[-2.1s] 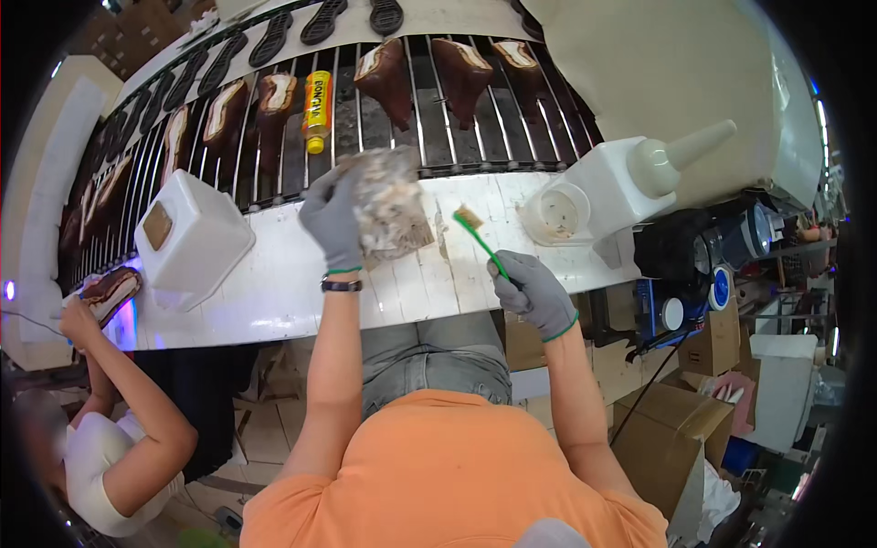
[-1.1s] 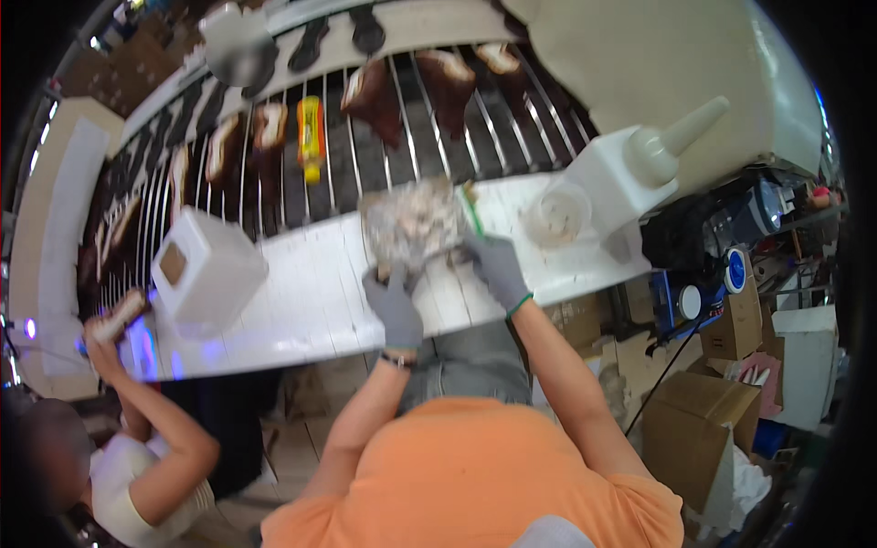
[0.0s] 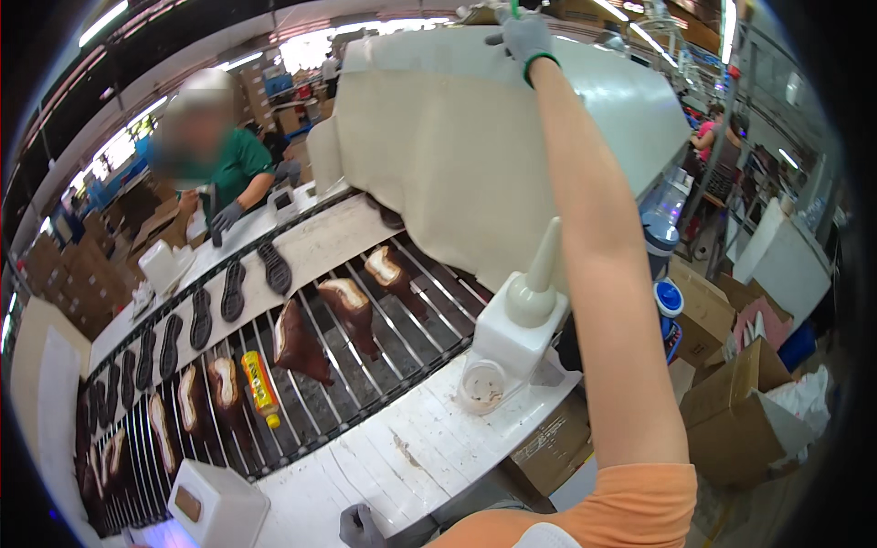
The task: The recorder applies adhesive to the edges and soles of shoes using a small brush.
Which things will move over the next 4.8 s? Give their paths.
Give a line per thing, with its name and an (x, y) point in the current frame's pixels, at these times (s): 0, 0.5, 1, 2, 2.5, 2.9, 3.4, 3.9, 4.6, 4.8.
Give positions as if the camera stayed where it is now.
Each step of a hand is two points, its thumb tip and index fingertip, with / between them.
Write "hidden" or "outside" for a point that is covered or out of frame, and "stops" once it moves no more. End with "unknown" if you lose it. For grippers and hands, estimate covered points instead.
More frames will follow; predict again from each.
green glue brush: (514, 8) (378, 278) (336, 281) (498, 380) (498, 381) (513, 379) (448, 476) (440, 494) (418, 416) (443, 470)
brown leather ankle boot: (348, 311) (348, 311) (345, 311) (369, 517) (385, 505) (403, 502) (413, 497) (416, 495) (423, 491) (423, 492)
left hand: (361, 508)/(363, 508) (365, 465)/(363, 466) (368, 458)/(366, 458) (395, 507)/(361, 499) (409, 495)/(365, 479) (404, 512)/(365, 481) (449, 506)/(399, 494) (449, 499)/(407, 498) (455, 494)/(411, 510) (445, 496)/(409, 509)
right hand: (497, 8)/(497, 20) (369, 295)/(383, 305) (335, 305)/(345, 281) (519, 390)/(523, 381) (514, 385)/(519, 378) (527, 388)/(518, 389) (470, 481)/(458, 471) (463, 493)/(451, 484) (440, 423)/(441, 422) (460, 462)/(459, 463)

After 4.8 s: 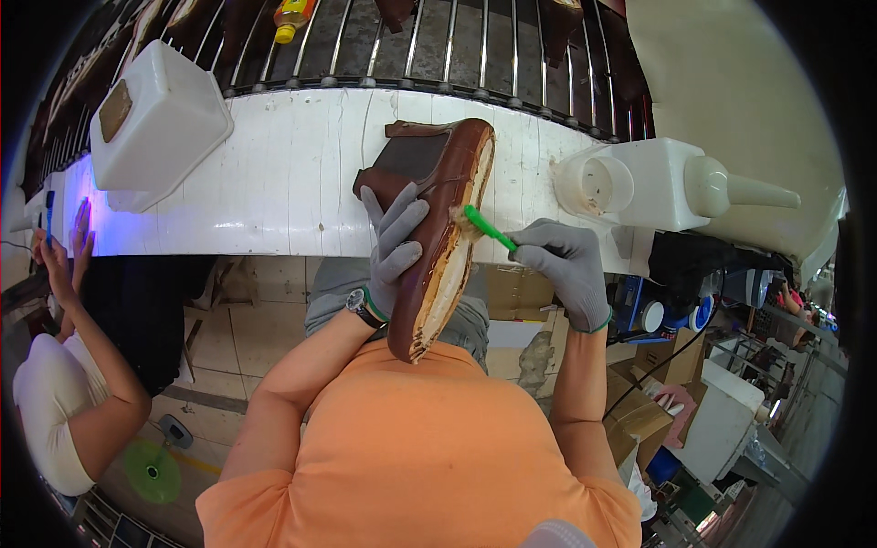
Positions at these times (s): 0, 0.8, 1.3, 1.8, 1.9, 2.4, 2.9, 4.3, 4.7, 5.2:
green glue brush: (489, 229) (448, 319) (478, 282) (538, 203) (558, 161) (591, 108) (565, 25) (597, 197) (629, 188) (508, 262)
brown leather ankle boot: (436, 233) (432, 230) (436, 245) (490, 191) (495, 171) (504, 155) (491, 122) (436, 247) (455, 267) (458, 267)
left hand: (457, 258)/(418, 247) (458, 247)/(414, 224) (464, 246)/(452, 188) (475, 271)/(515, 181) (462, 247)/(512, 166) (472, 218)/(513, 147) (451, 152)/(508, 112) (399, 192)/(439, 204) (426, 216)/(449, 223) (435, 218)/(453, 220)
right hand: (519, 239)/(512, 237) (494, 327)/(484, 306) (514, 309)/(512, 282) (584, 240)/(601, 212) (605, 199)/(623, 170) (642, 170)/(646, 135) (630, 74)/(625, 49) (608, 222)/(606, 225) (622, 217)/(609, 196) (536, 280)/(529, 257)

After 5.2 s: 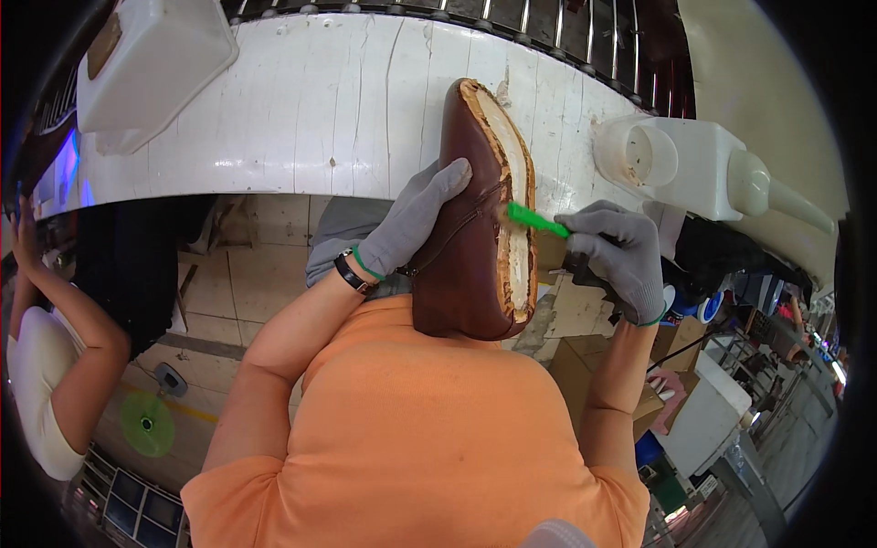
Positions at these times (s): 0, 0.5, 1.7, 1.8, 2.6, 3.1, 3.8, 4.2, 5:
green glue brush: (537, 221) (511, 128) (487, 77) (488, 81) (490, 91) (534, 201) (538, 303) (535, 247) (546, 255)
left hand: (459, 162)/(476, 167) (464, 165)/(479, 170) (459, 160)/(477, 170) (459, 160)/(477, 170) (459, 159)/(476, 168) (460, 161)/(476, 167) (455, 155)/(474, 167) (457, 149)/(474, 152) (465, 125)/(490, 147)
right hand: (567, 246)/(561, 219) (543, 153)/(543, 146) (530, 97)/(525, 93) (530, 99)/(524, 93) (534, 113)/(531, 106) (573, 207)/(564, 194) (578, 275)/(567, 261) (581, 256)/(572, 238) (590, 273)/(579, 247)

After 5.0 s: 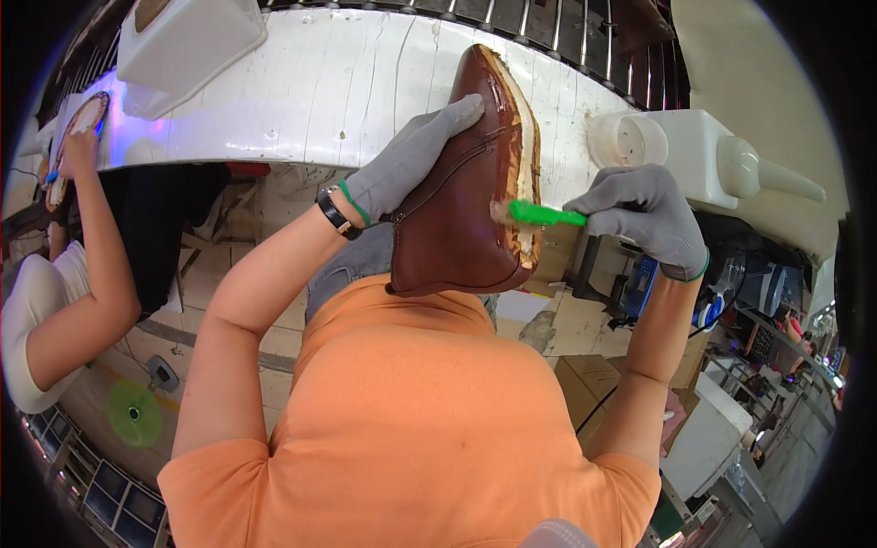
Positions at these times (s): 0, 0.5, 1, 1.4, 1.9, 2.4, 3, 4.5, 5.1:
green glue brush: (544, 215) (549, 235) (546, 206) (540, 183) (547, 152) (638, 140) (583, 137) (634, 5) outside
brown leather ankle boot: (470, 189) (475, 218) (474, 240) (473, 226) (474, 201) (464, 175) (411, 97) outside outside
brown leather ankle boot: (644, 23) (644, 23) (644, 23) (644, 23) (644, 23) (644, 23) (644, 23) outside hidden
left hand: (470, 98)/(493, 129) (503, 129)/(522, 159) (560, 297)/(573, 250) (563, 286)/(575, 234) (565, 243)/(563, 203) (495, 95)/(515, 130) (386, 188)/(388, 82) outside outside
right hand: (587, 229)/(575, 209) (595, 240)/(579, 209) (590, 202)/(573, 172) (590, 186)/(572, 157) (601, 166)/(581, 132) (653, 155)/(631, 138) (578, 159)/(555, 145) (609, 8)/(657, 21) outside

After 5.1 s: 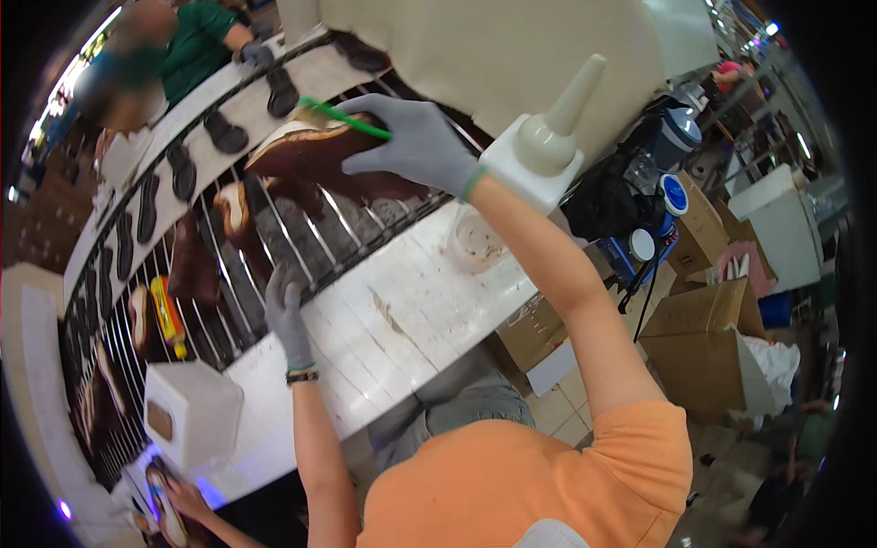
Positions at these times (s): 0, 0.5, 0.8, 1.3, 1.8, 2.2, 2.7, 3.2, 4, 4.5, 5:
green glue brush: (345, 119) (499, 239) (494, 239) (506, 241) (452, 390) (432, 368) (421, 321) (429, 329) (439, 378) (416, 345) (456, 437)
brown leather ankle boot: (326, 159) (307, 396) (333, 393) (359, 404) (384, 400) (384, 398) (383, 393) (385, 395) (389, 404) (388, 411) (389, 425)
left hand: (291, 282)/(282, 263) (343, 377)/(305, 370) (373, 379)/(336, 369) (391, 386)/(353, 379) (417, 379)/(381, 379) (420, 378)/(386, 384) (423, 376)/(390, 390) (420, 377)/(390, 389) (415, 375)/(386, 381) (408, 371)/(371, 370) (416, 381)/(381, 353)
right hand: (357, 165)/(349, 116) (521, 252)/(524, 242) (513, 251)/(522, 248) (519, 244)/(508, 248) (475, 379)/(459, 365) (461, 373)/(445, 358) (449, 326)/(443, 319) (446, 316)/(443, 314) (465, 372)/(450, 362) (450, 351)/(438, 342) (479, 423)/(455, 403)

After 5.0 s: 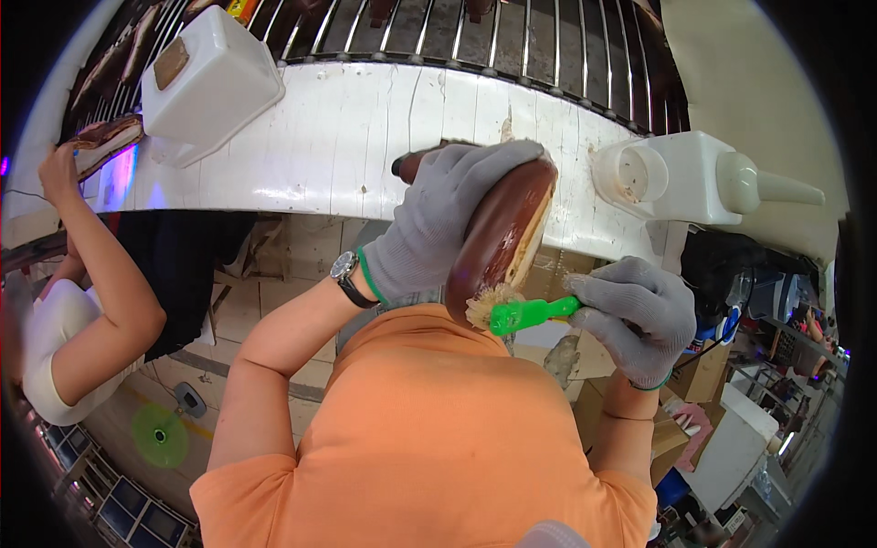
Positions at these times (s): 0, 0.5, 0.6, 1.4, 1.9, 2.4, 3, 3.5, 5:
green glue brush: (530, 314) (584, 191) (578, 198) (560, 182) (638, 197) (643, 195) (590, 256) (596, 151) (579, 188)
brown leather ankle boot: (499, 233) (506, 200) (511, 195) (524, 139) (450, 136) (444, 165) (519, 180) (537, 186) (514, 179)
left hand: (514, 220)/(535, 158) (507, 246)/(543, 152) (507, 247)/(548, 154) (478, 201)/(525, 152) (406, 77)/(464, 89) (414, 102)/(476, 120) (504, 93)/(511, 93) (546, 132)/(528, 101) (521, 129)/(512, 98)
right hand: (564, 320)/(575, 277) (616, 227)/(619, 199) (613, 232)/(618, 202) (638, 199)/(638, 173) (642, 221)/(651, 221) (648, 213)/(633, 204) (626, 267)/(624, 236) (625, 187)/(623, 163) (622, 205)/(614, 178)

